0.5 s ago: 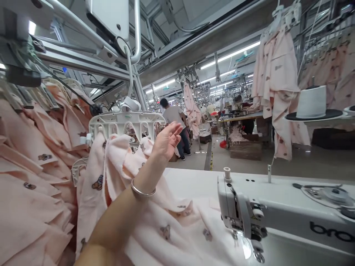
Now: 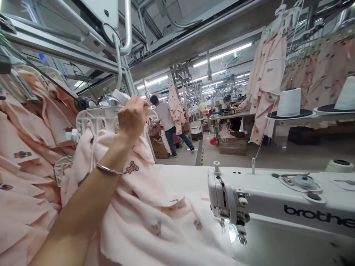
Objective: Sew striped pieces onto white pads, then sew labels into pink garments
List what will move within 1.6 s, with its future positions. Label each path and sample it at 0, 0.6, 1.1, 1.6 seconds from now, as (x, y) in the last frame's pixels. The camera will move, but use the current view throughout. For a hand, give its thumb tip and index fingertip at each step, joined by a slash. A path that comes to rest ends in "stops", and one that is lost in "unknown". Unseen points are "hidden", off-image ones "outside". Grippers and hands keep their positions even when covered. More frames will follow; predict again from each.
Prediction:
left hand: (149, 103)/(150, 106) (189, 253)/(196, 256) outside outside

